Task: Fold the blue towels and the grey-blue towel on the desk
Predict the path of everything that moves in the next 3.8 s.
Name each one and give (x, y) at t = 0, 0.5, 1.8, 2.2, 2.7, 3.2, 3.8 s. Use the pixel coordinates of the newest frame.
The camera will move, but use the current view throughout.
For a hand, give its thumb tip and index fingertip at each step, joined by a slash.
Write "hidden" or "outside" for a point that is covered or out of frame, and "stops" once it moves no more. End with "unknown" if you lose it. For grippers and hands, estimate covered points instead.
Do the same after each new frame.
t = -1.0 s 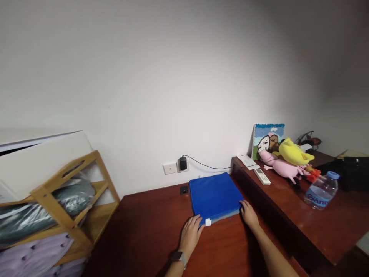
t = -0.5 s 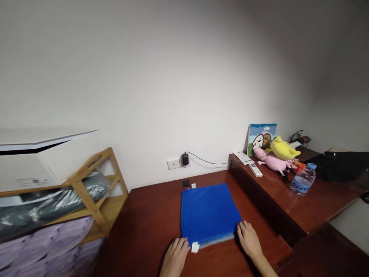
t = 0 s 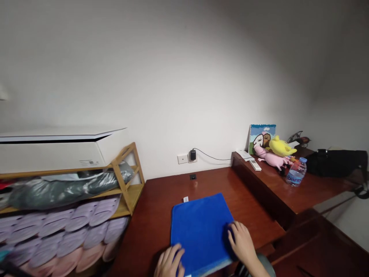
stack of blue and grey-blue towels: (202, 231) (194, 238) stops
left hand: (182, 251)/(190, 241) (198, 246)/(198, 229) (177, 252)/(175, 234) (201, 216)/(198, 205) (177, 223)/(168, 216) (188, 214)/(185, 206) (174, 213)/(171, 205)
right hand: (229, 230)/(226, 226) (223, 232)/(223, 220) (211, 213)/(212, 204) (211, 214)/(213, 205) (208, 208)/(209, 199) stops

